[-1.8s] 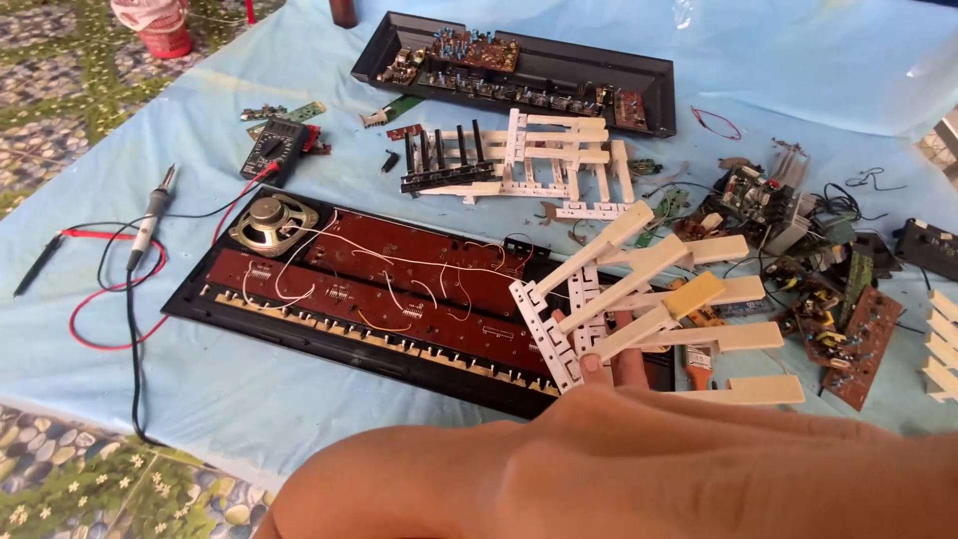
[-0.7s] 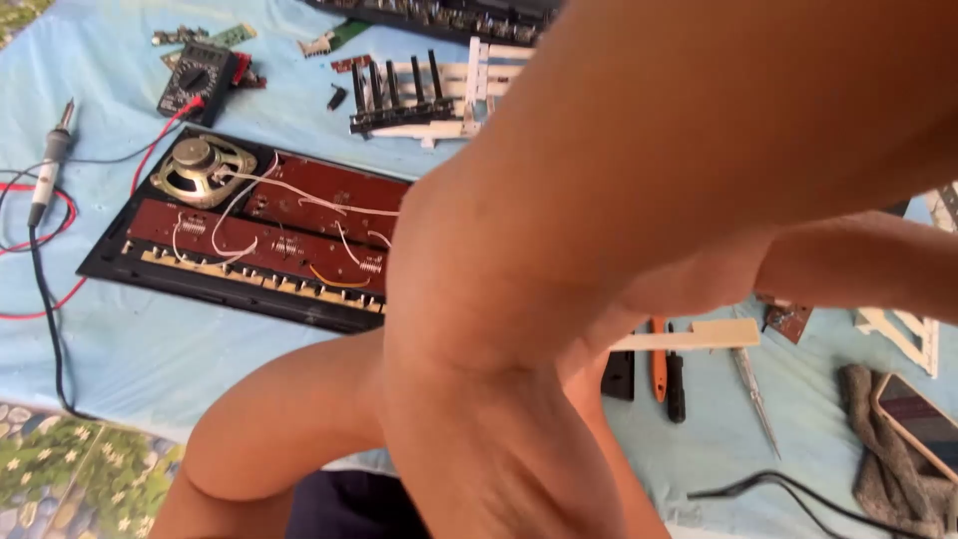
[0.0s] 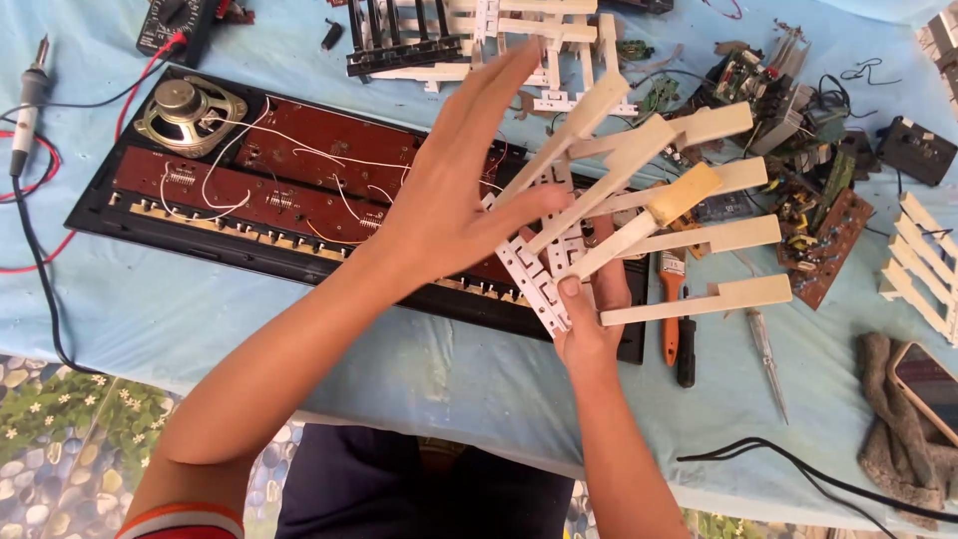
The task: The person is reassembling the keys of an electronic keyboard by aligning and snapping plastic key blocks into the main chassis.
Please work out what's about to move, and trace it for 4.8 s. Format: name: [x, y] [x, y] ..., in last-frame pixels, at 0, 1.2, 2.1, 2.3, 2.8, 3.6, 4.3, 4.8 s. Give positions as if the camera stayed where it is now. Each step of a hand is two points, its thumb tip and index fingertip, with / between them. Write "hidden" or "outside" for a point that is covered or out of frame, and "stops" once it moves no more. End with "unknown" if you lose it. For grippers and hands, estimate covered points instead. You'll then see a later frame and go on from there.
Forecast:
three-key plastic block with one yellowed key: [591, 199] [428, 108] [446, 143] [445, 146] [399, 104] [387, 105] [371, 94] [344, 105]
four-key white plastic block: [666, 222] [662, 167] [642, 172] [644, 172] [644, 169] [608, 194] [627, 184] [587, 181]
left hand: [579, 202]/[543, 53] [369, 142]/[381, 137] [381, 144]/[398, 141] [384, 145]/[401, 144] [346, 134]/[358, 128] [321, 121]/[327, 108] [339, 128]/[347, 126] [387, 160]/[365, 160]
right hand: [567, 276]/[596, 219] [598, 258]/[618, 231] [607, 262]/[627, 233] [614, 263]/[634, 232] [628, 265]/[662, 228] [630, 267]/[674, 234] [643, 265]/[682, 235] [576, 261]/[602, 241]

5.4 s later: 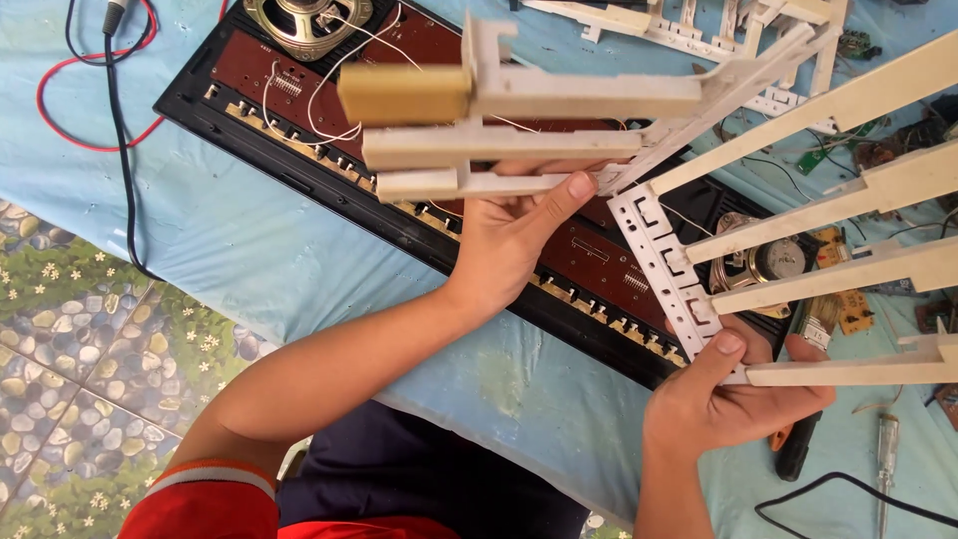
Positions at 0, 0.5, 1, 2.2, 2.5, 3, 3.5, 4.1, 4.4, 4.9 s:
three-key plastic block with one yellowed key: [546, 138] [552, 156] [540, 175] [538, 210] [538, 206] [536, 224] [537, 215] [509, 182] [557, 183] [587, 162]
four-key white plastic block: [801, 255] [794, 249] [783, 235] [805, 249] [809, 247] [813, 248] [808, 243] [817, 255] [836, 256] [779, 255]
left hand: [586, 185]/[595, 155] [585, 195]/[587, 155] [586, 193]/[595, 149] [609, 199]/[627, 179] [607, 203]/[626, 182] [603, 207]/[623, 196] [615, 198]/[626, 185] [610, 198]/[601, 166] [637, 214]/[640, 183] [622, 204]/[612, 193]
right hand: [739, 340]/[782, 346] [717, 336]/[772, 341] [703, 316]/[769, 313] [705, 318]/[774, 331] [702, 318]/[778, 341] [698, 323]/[772, 340] [696, 318]/[765, 334] [730, 332]/[793, 340] [740, 346]/[782, 358] [713, 357]/[760, 380]

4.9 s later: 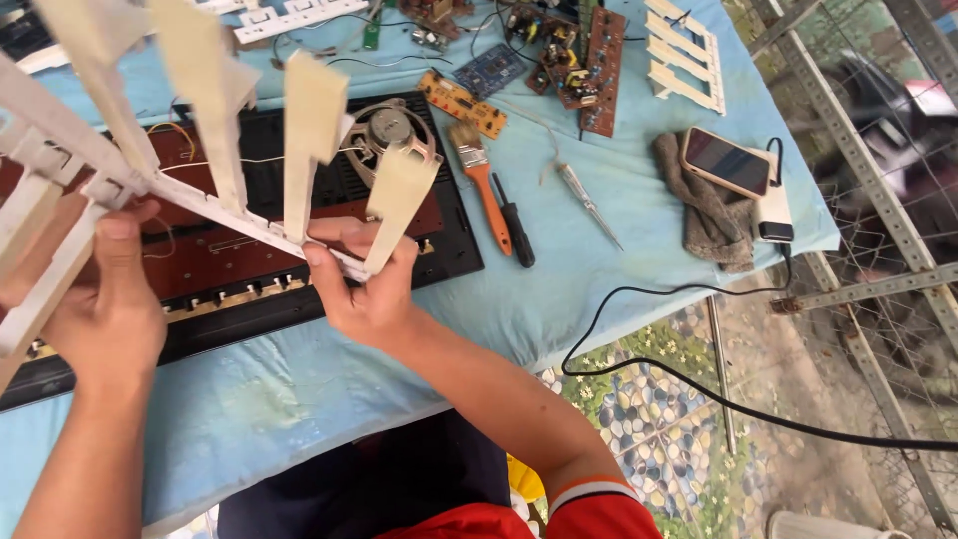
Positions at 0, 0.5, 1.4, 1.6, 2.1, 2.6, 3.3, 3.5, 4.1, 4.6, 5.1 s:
three-key plastic block with one yellowed key: [37, 202] [54, 249] [51, 305] outside outside outside outside outside [81, 304] [64, 348] [20, 203]
four-key white plastic block: [254, 150] [282, 138] [278, 129] [276, 124] [284, 114] [317, 110] [299, 118] [287, 126] [300, 123] [322, 115] [340, 100]
left hand: [118, 209]/[131, 201] [140, 219]/[144, 207] [140, 215]/[137, 205] [108, 200]/[93, 195] [61, 195]/[79, 188] [24, 191]/[12, 178] [70, 207]/[91, 189] [72, 208]/[102, 200] [124, 226]/[110, 189] [111, 247]/[128, 224] [149, 237]/[160, 186]
right hand: [316, 254]/[354, 241] [322, 246]/[360, 234] [312, 234]/[346, 206] [308, 238]/[342, 213] [304, 237]/[347, 204] [334, 222]/[377, 196] [321, 232]/[363, 208] [314, 238]/[357, 214] [313, 227]/[353, 200] [356, 216]/[385, 180] [365, 206]/[403, 170]

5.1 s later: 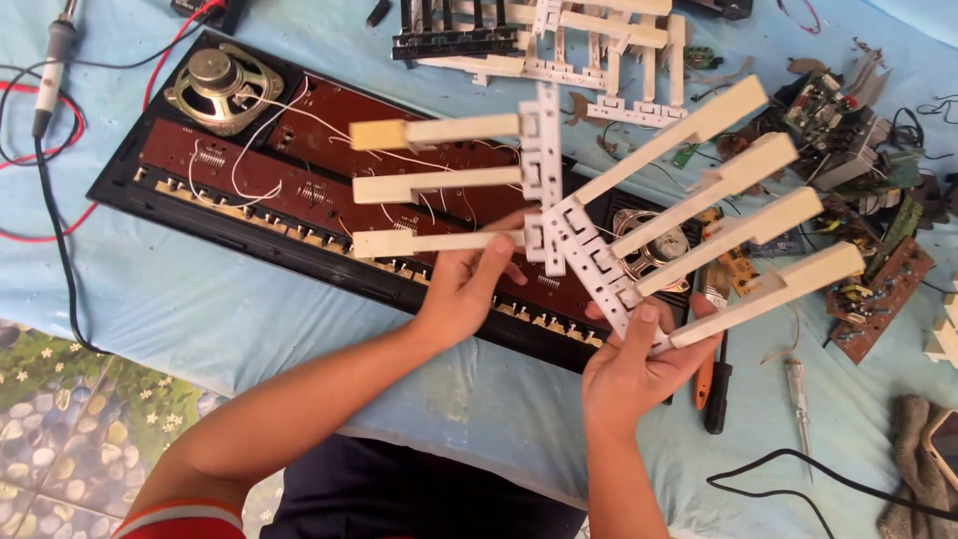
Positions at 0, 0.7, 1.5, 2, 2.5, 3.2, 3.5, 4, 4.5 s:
three-key plastic block with one yellowed key: [457, 178] [447, 158] [549, 216] [557, 254] [590, 243] [606, 256] [629, 237] [612, 207] [623, 198]
four-key white plastic block: [692, 225] [647, 222] [606, 248] [594, 281] [630, 248] [621, 247] [634, 237] [614, 204] [624, 195]
left hand: [506, 242]/[532, 212] [490, 229]/[516, 220] [526, 296]/[515, 303] [509, 337]/[508, 340] [531, 280]/[543, 267] [544, 277]/[565, 277] [550, 298]/[565, 259] [525, 265]/[524, 243] [528, 257]/[526, 233]
right hand: [649, 309]/[701, 302] [678, 317]/[676, 300] [683, 317]/[674, 295] [685, 305]/[677, 280] [704, 307]/[709, 287] [691, 302]/[688, 283] [700, 309]/[708, 289] [650, 294]/[655, 268] [642, 292]/[638, 278]

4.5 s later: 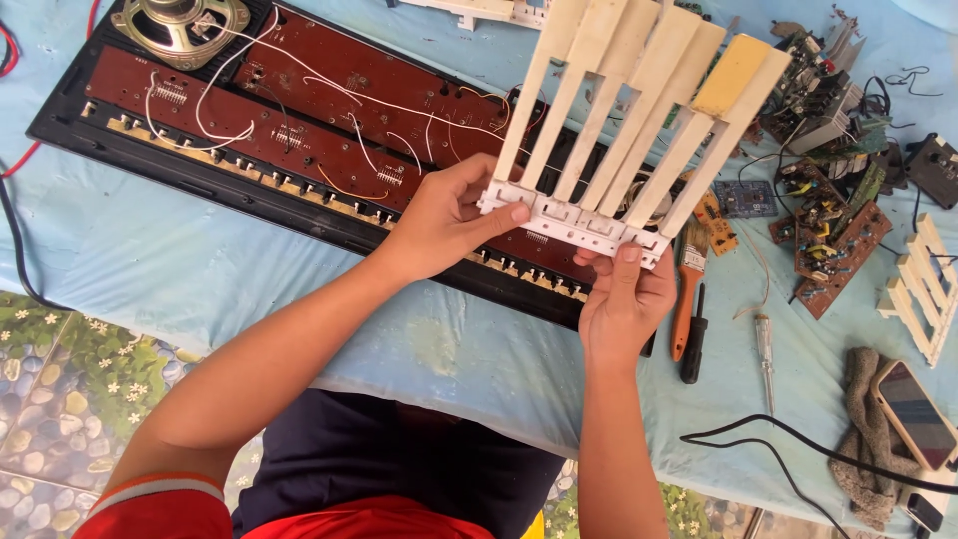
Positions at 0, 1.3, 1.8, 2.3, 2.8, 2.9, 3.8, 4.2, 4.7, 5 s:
three-key plastic block with one yellowed key: [621, 147] [636, 154] [651, 183] [635, 162] [648, 235] [642, 228] [623, 199] [618, 178] stops
four-key white plastic block: [623, 144] [629, 147] [629, 172] [620, 155] [616, 169] [605, 170] [593, 151] [588, 132] [591, 145] [588, 147]
left hand: [524, 207]/[522, 182] [525, 206]/[530, 187] [541, 239]/[545, 235] [545, 243]/[552, 224] [557, 310]/[565, 250] [551, 319]/[561, 253] [532, 341]/[554, 248] [540, 321]/[550, 239] [537, 333]/[546, 243] [537, 337]/[547, 247]
right hand: [635, 245]/[630, 231] [634, 243]/[647, 221] [655, 247]/[674, 230] [602, 236]/[667, 204] [584, 237]/[660, 211] [581, 241]/[643, 216] [511, 308]/[652, 195] [521, 283]/[661, 194] [647, 236]/[629, 218] [619, 241]/[593, 244]

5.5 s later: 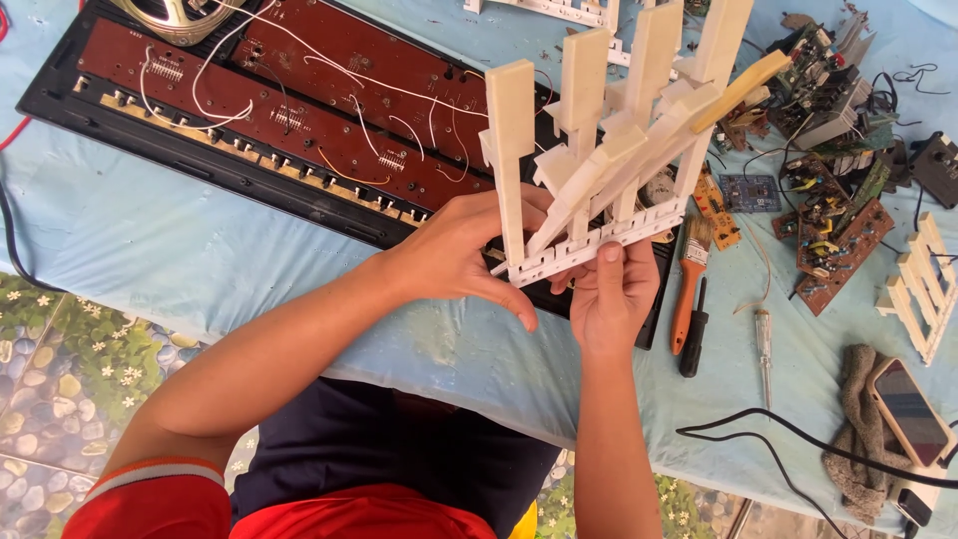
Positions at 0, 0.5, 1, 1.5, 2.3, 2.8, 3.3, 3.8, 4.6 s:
three-key plastic block with one yellowed key: [632, 165] [625, 160] [625, 160] [623, 162] [610, 157] [604, 150] stops
four-key white plastic block: [608, 157] [616, 158] [629, 163] [637, 165] [613, 172] [608, 173] [610, 177] stops
left hand: [537, 327]/[547, 237] [537, 331]/[551, 234] [536, 325]/[546, 232] [552, 291]/[554, 231] [529, 237]/[545, 231] [541, 259]/[557, 215] [545, 272]/[555, 224] [546, 276]/[554, 227] [547, 281]/[555, 227]
right hand: [615, 243]/[601, 231] [633, 252]/[625, 219] [645, 259]/[645, 220] [658, 261]/[673, 215] [659, 253]/[680, 210] [656, 253]/[677, 214] stops

